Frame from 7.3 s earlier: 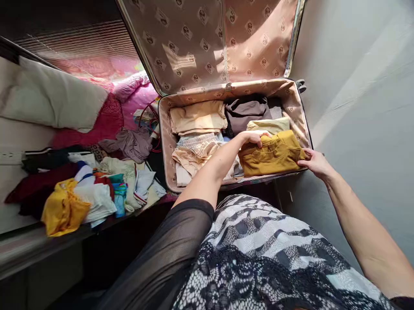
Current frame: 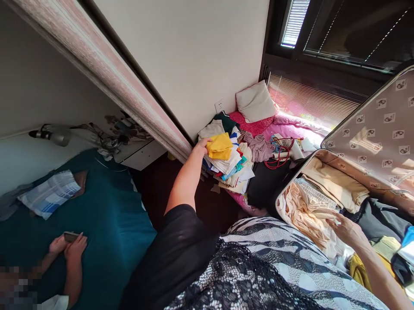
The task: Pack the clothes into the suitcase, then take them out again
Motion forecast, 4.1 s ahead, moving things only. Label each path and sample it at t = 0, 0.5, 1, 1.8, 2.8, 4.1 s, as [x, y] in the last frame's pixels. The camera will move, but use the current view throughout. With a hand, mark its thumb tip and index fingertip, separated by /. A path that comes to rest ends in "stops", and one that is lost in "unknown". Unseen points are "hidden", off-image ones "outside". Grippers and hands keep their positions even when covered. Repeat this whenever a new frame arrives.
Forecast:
bright yellow garment: [219, 146] [241, 153] [306, 195] [345, 243] [313, 220] [326, 185]
left hand: [215, 139]/[215, 138] [223, 134]/[230, 132] [290, 178]/[294, 176] unknown
right hand: [325, 217]/[326, 218] [304, 199]/[303, 185] [312, 232]/[301, 196] [375, 261]/[366, 248] [328, 239]/[330, 231] [323, 193]/[330, 186]

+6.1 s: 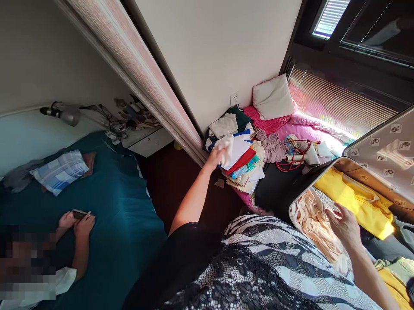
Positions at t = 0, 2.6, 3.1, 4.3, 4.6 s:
off-white garment: [223, 126] [325, 232] [343, 225] [340, 242] [373, 247]
white T-shirt with orange print: [224, 150] [233, 153] stops
left hand: [230, 149]/[229, 146] [337, 206]/[343, 210] [327, 199]/[331, 205] [335, 216]/[334, 216] unknown
right hand: [324, 208]/[330, 204] [380, 236]/[353, 223] [394, 264]/[395, 256] [383, 278]/[368, 269] [413, 251]/[388, 236]

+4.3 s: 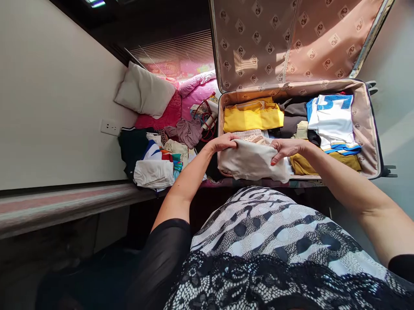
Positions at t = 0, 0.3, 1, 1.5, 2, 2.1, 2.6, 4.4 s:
off-white garment: [254, 160] [256, 151] [246, 154] [250, 156] [251, 157] [253, 156] [247, 157] [247, 157]
white hair dryer with red cord: [208, 115] [208, 115] [208, 115] [208, 115] [208, 115] [208, 115] [208, 115] [195, 93]
right hand: [269, 166]/[269, 163] [260, 139]/[257, 137] [250, 158]/[253, 144] [252, 165]/[249, 146] [256, 167]/[252, 153] [261, 170]/[254, 157] [265, 161]/[264, 151] [282, 167]/[283, 162]

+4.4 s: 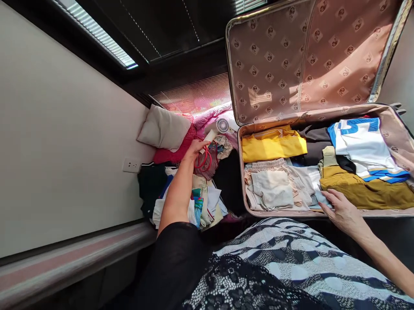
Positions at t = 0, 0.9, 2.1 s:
left hand: [211, 141]/[207, 143] [404, 82]/[407, 92] unknown
right hand: [320, 201]/[318, 193] [283, 171]/[267, 167] [265, 152]/[268, 149]

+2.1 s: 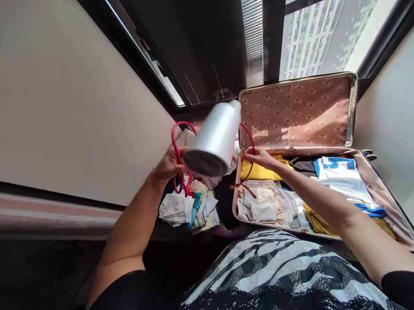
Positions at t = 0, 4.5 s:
white hair dryer with red cord: [212, 139] [309, 185]
white T-shirt with orange print: [176, 208] [253, 198]
right hand: [240, 157]/[246, 159] [262, 197]/[267, 193]

